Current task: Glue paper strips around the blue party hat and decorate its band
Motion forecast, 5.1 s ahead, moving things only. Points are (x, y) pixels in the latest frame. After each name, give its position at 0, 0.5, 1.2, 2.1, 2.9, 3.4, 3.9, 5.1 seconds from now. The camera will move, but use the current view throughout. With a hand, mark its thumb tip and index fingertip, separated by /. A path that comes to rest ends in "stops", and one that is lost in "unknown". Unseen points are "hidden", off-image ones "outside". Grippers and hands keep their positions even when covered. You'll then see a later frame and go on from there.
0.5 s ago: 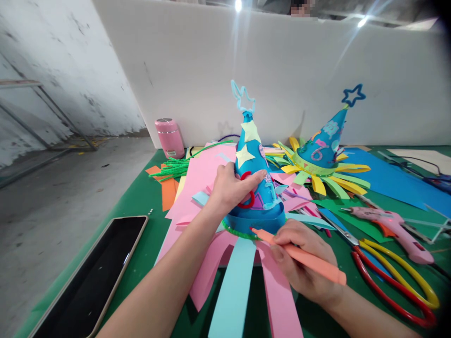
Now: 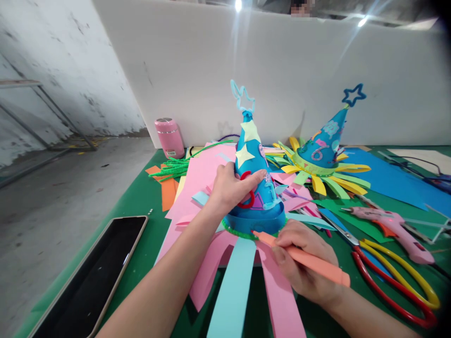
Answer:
orange marker pen: (303, 257) (306, 257) (321, 253) (330, 256) (316, 254) (315, 253) (308, 252) (309, 253)
right hand: (278, 246)/(278, 252) (280, 248)/(281, 255) (292, 241)/(295, 250) (295, 242)/(300, 253) (287, 245)/(290, 254) (286, 246)/(288, 248) (281, 244)/(282, 247) (283, 245)/(284, 248)

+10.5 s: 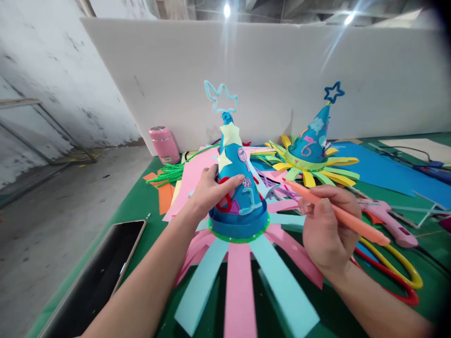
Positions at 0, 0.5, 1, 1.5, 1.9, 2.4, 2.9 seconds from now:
blue party hat with pink and light blue paper strips: (236, 192) (230, 210) (232, 206) (234, 209) (233, 209) (226, 206) (229, 199)
orange marker pen: (335, 210) (342, 209) (309, 218) (304, 219) (308, 222) (315, 221) (340, 226)
left hand: (244, 176)/(230, 180) (227, 211)/(216, 181) (249, 200)/(214, 185) (252, 205)/(213, 190) (252, 204)/(217, 193) (238, 189)/(216, 185) (239, 172)/(231, 170)
right hand: (319, 201)/(308, 195) (328, 200)/(317, 191) (292, 212)/(289, 207) (289, 215)/(283, 208) (291, 215)/(284, 208) (297, 215)/(295, 206) (321, 220)/(317, 211)

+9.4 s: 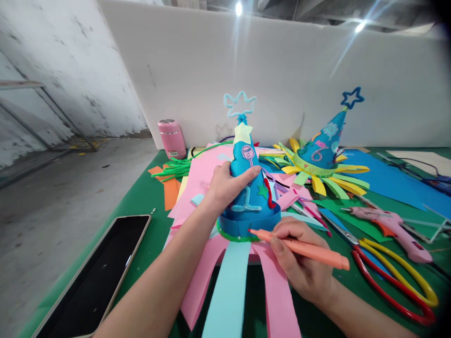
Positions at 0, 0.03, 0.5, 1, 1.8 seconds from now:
orange marker pen: (300, 247) (300, 247) (305, 245) (306, 244) (314, 230)
right hand: (272, 240)/(274, 242) (272, 241)/(273, 243) (275, 239)/(277, 243) (277, 238)/(277, 238) (287, 225)/(283, 224)

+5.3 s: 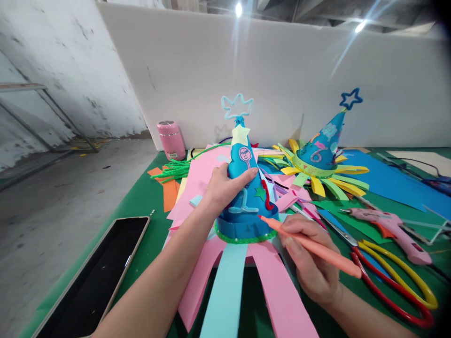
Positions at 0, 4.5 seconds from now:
right hand: (287, 241)/(282, 233) (277, 243)/(276, 240)

